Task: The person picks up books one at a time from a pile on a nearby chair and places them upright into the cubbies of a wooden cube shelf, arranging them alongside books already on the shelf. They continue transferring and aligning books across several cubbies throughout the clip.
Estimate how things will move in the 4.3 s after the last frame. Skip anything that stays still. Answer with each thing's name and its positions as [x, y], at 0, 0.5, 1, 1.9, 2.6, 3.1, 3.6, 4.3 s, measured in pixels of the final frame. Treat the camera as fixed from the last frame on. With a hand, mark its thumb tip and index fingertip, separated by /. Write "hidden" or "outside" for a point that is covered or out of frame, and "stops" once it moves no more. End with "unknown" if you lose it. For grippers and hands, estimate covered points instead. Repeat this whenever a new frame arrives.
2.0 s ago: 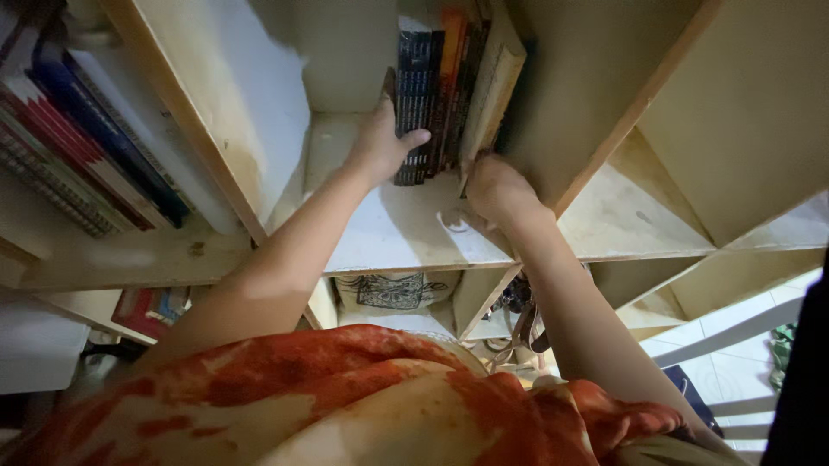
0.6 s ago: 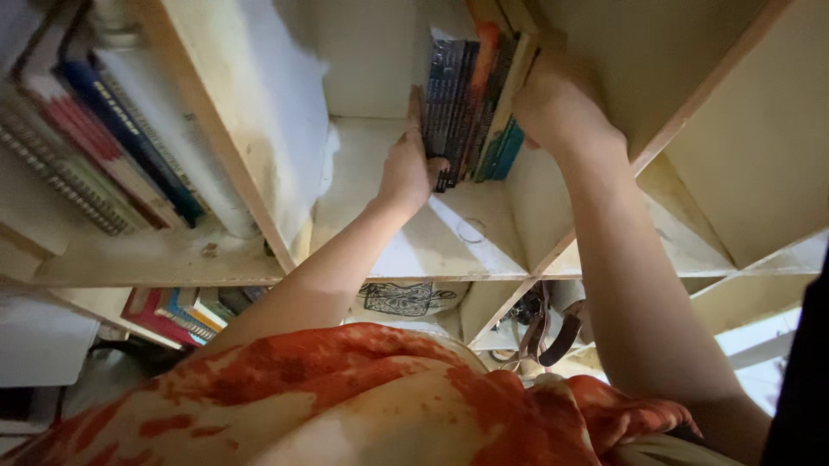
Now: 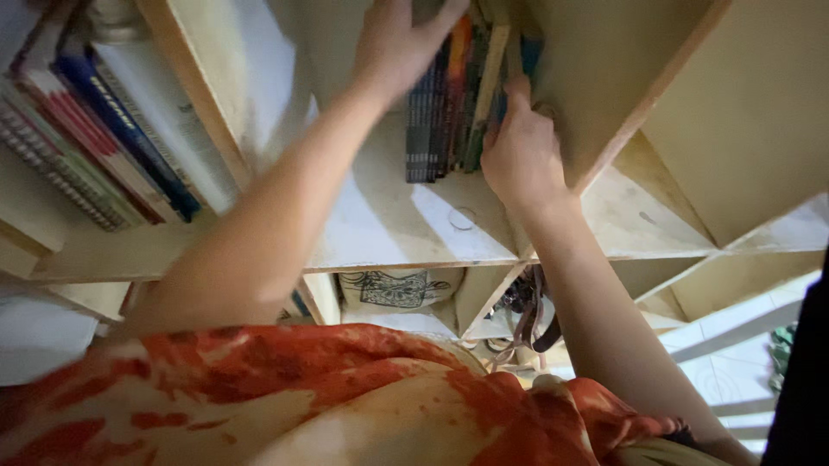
thin dark blue paperback: [499, 110] [522, 200] [544, 158] [514, 95] [517, 105] [520, 94] stops
set of slim dark-spined books: [424, 116] [433, 130] [416, 130] [416, 103] [418, 107] [429, 88] [430, 86] [427, 79]
left hand: [459, 17]/outside [501, 29]/outside [471, 28]/[489, 18] outside [456, 34]/[406, 1] [446, 143]/[390, 89] [455, 140]/[388, 89] [426, 140]/[396, 95]
right hand: [505, 119]/[520, 77] [514, 173]/[539, 131] [527, 174]/[581, 94] [504, 113]/[546, 65] [498, 135]/[503, 132] [480, 176]/[487, 169] [462, 163]/[467, 166] [435, 158]/[433, 155]

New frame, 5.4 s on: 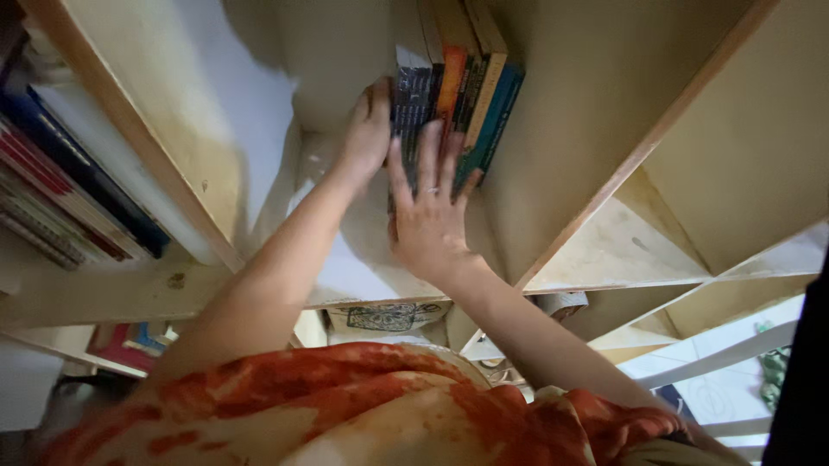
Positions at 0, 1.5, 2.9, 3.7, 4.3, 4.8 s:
set of slim dark-spined books: [411, 114] [401, 152] stops
left hand: [380, 75]/[392, 79] [426, 281]/[386, 229] outside outside outside outside
right hand: [400, 224]/[404, 153] [455, 390]/[477, 338] outside outside outside outside

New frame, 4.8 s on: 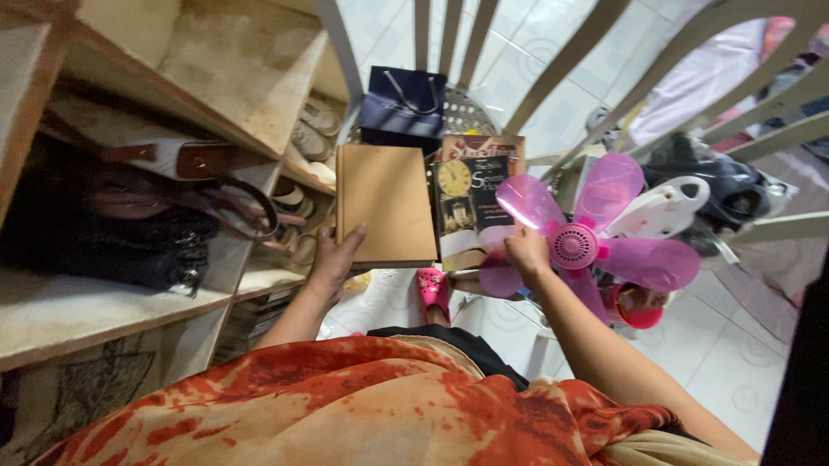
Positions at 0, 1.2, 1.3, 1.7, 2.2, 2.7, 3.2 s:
tan hardcover book: [385, 205] [352, 239] [354, 237] [360, 217] [307, 167] outside outside
black 'The Bible in Seven Hours' book: [474, 210] [473, 193] [471, 190] [481, 172] [304, 226] outside outside
left hand: [362, 226]/[353, 220] [343, 265]/[332, 271] [343, 265]/[332, 271] [368, 241]/[355, 235] [309, 270]/[325, 239] outside outside
right hand: [512, 243]/[515, 235] [444, 230]/[486, 172] [442, 223]/[484, 163] [462, 185]/[473, 189] [301, 259]/[296, 240] [70, 376]/[89, 346] outside

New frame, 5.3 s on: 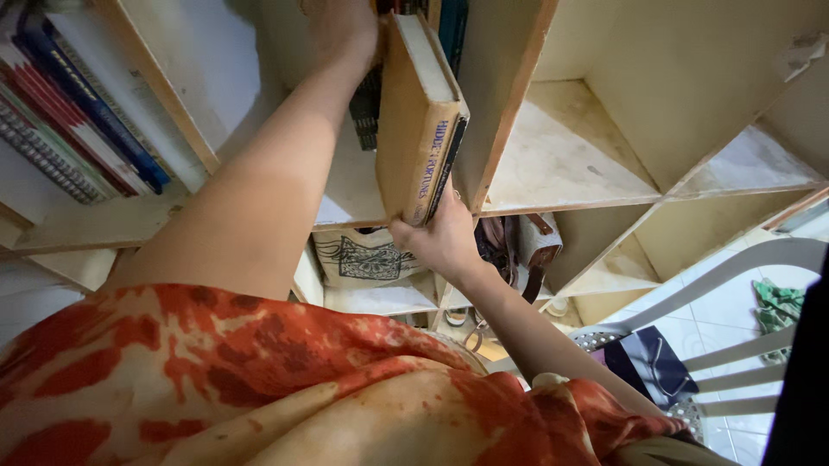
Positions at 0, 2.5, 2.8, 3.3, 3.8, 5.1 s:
set of slim dark-spined books: [365, 116] hidden [356, 123] [349, 137] [364, 100] [370, 82]
orange and black paperback: hidden hidden [383, 94] [358, 99] [394, 77] [394, 77]
tan hardcover book: [417, 123] [427, 93] [432, 90] [384, 72] [423, 83] [415, 92]
black 'The Bible in Seven Hours' book: [447, 166] [459, 114] [459, 114] [407, 77] [441, 84] hidden
right hand: [396, 220]/[417, 180] [416, 152]/[438, 122] [418, 153]/[445, 118] [388, 140]/[413, 97] [396, 168]/[419, 144] [463, 328]/[464, 352]

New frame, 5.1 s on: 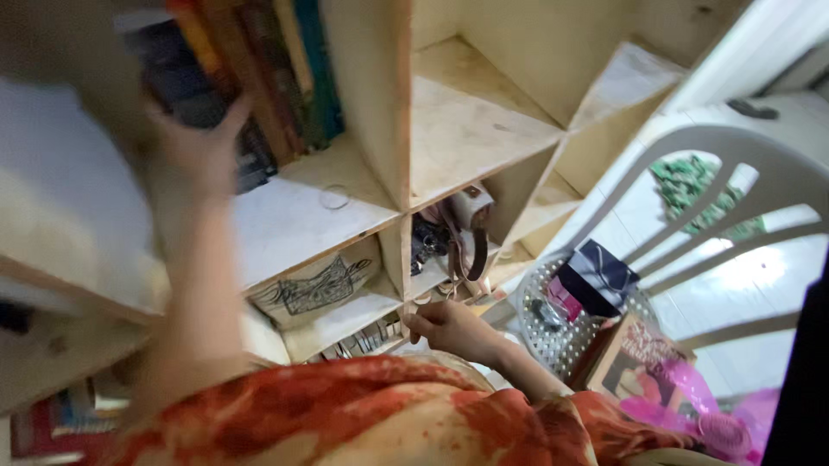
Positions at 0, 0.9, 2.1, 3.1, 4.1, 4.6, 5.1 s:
set of slim dark-spined books: [201, 97] [219, 104] hidden hidden hidden hidden hidden
'Something More Than Love' book: [637, 369] [637, 369] [681, 388] [670, 390] [644, 352] [661, 366] [663, 364]
brown hardcover hymnal: hidden hidden hidden hidden [626, 407] [596, 444] [591, 434]
left hand: [246, 102]/[164, 74] [258, 126]/[169, 87] [554, 368]/[549, 347] [605, 415]/[570, 396] [576, 366]/[573, 370] [601, 386]/[588, 393] [610, 381]/[597, 383]
right hand: [407, 314]/[417, 335] [436, 346]/[439, 356] [651, 410]/[645, 404] [614, 417]/[649, 440] [628, 424]/[651, 433] [659, 404]/[643, 409] [642, 404]/[634, 399]

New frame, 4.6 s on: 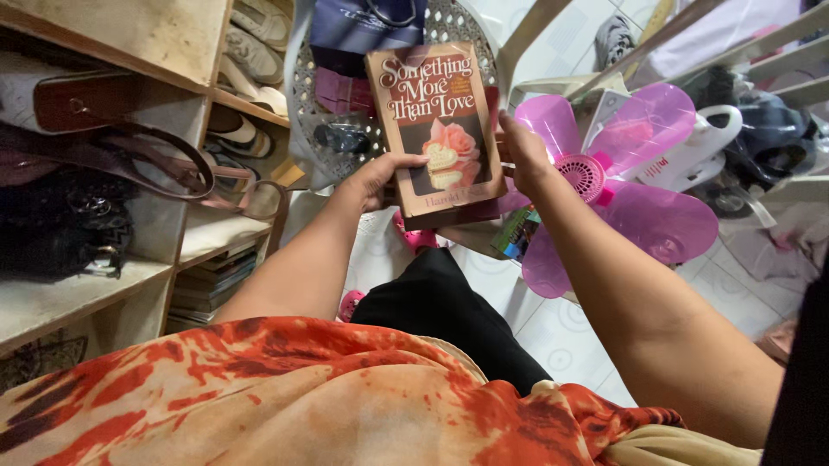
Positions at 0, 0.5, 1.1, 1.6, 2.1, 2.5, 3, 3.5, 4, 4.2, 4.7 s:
'Something More Than Love' book: [434, 129] [439, 120] [401, 27] outside outside hidden hidden hidden hidden hidden hidden
brown hardcover hymnal: [456, 214] [445, 210] [344, 47] outside outside outside outside hidden outside outside outside
left hand: [425, 160]/[426, 166] [429, 148]/[427, 151] [403, 90]/[367, 88] [91, 170]/outside outside outside outside unknown
right hand: [502, 117]/[491, 133] [484, 135]/[476, 132] [442, 68]/[430, 72] outside outside unknown

